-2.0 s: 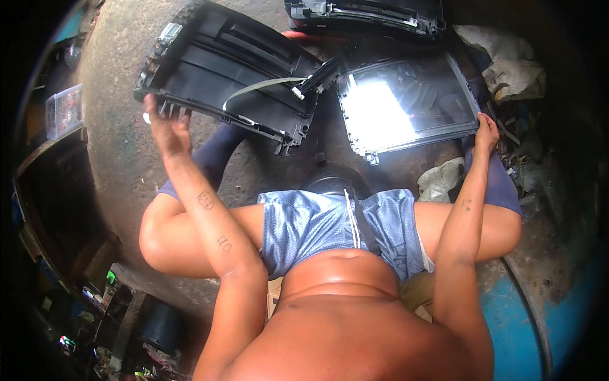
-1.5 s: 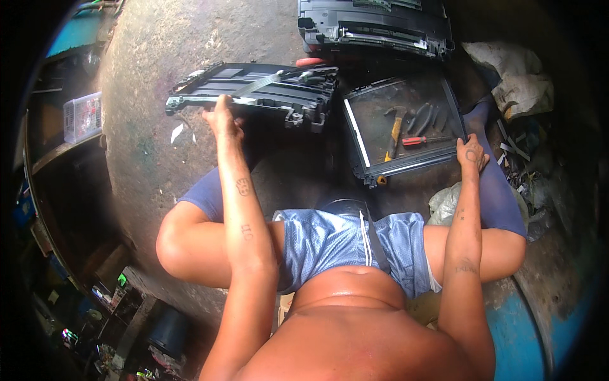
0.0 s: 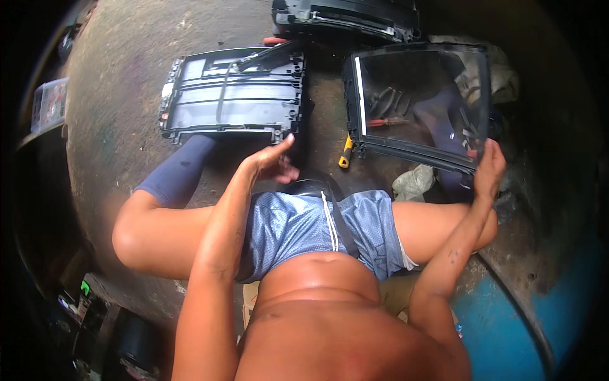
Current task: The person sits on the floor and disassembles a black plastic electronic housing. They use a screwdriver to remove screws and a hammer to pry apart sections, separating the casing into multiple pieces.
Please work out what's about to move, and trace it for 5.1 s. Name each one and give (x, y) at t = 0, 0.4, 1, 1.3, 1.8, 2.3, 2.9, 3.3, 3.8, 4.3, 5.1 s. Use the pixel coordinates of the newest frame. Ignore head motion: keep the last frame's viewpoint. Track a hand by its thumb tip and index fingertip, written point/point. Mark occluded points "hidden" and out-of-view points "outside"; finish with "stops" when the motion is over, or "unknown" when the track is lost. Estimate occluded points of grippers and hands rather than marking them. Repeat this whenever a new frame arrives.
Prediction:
black scanner frame with glass pane: (419, 105) (371, 107) (270, 95) (298, 92) (295, 97) (288, 115) (295, 113) (309, 122) (340, 129) (352, 135) (354, 132)
long red-handled screwdriver: (283, 42) (283, 42) (283, 42) (283, 42) (301, 48) (424, 76) (410, 166) (405, 168) (393, 222) (401, 221) (391, 225)
left hand: (293, 140)/(289, 166) (280, 81)/(291, 86) (202, 104)/(200, 95) (264, 111)/(259, 101) (264, 120)/(257, 114) (264, 108)/(261, 110) (274, 83)/(277, 95) (277, 131)/(264, 114) (322, 170)/(330, 168) (340, 178)/(348, 163) (349, 186)/(355, 170)
right hand: (486, 138)/(476, 139) (473, 133)/(458, 134) (346, 125)/(345, 133) (399, 91)/(399, 93) (320, 61)/(320, 60) (422, 88)/(424, 81) (401, 161)/(379, 162) (396, 219)/(407, 193) (415, 264)/(412, 240) (419, 270)/(414, 233) (408, 283)/(405, 245)

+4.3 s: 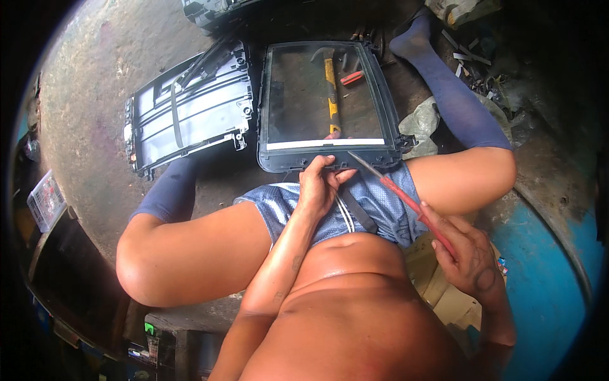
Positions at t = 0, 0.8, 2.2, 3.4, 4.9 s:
black scanner frame with glass pane: (328, 105) (329, 101) (320, 98) (330, 72) (265, 113)
long red-handled screwdriver: (404, 198) (398, 200) (432, 189) (484, 151) (324, 123)
left hand: (330, 157)/(336, 136) (343, 162)/(346, 140) (327, 161)/(325, 127) (326, 67)/(284, 59) (271, 167)/(265, 152)
right hand: (439, 242)/(424, 206) (432, 254)/(419, 216) (462, 226)/(462, 184) (453, 151)/(453, 137) (329, 132)/(318, 132)

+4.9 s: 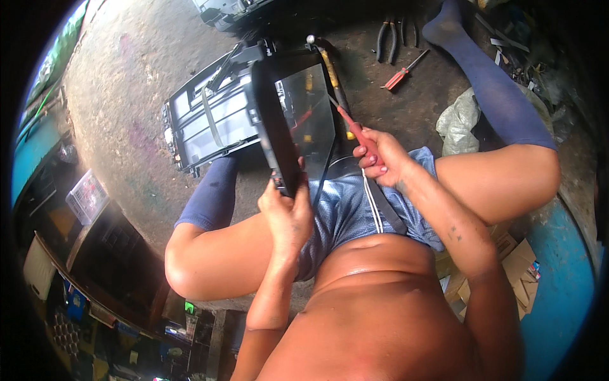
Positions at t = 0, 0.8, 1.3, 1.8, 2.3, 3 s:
black scanner frame with glass pane: (295, 119) (297, 116) (308, 115) (313, 111) (310, 110) (299, 112)
long red-handled screwdriver: (354, 128) (347, 118) (353, 100) (352, 92) (359, 88) (331, 124)
left hand: (303, 172)/(297, 157) (310, 177)/(301, 161) (321, 171)/(304, 140) (311, 171)/(298, 140) (293, 172)/(280, 141) (283, 164)/(276, 134)
right hand: (364, 131)/(354, 130) (356, 139)/(359, 114) (369, 112)/(360, 100) (380, 101)/(361, 87) (388, 97)/(366, 85) (350, 120)/(343, 114)

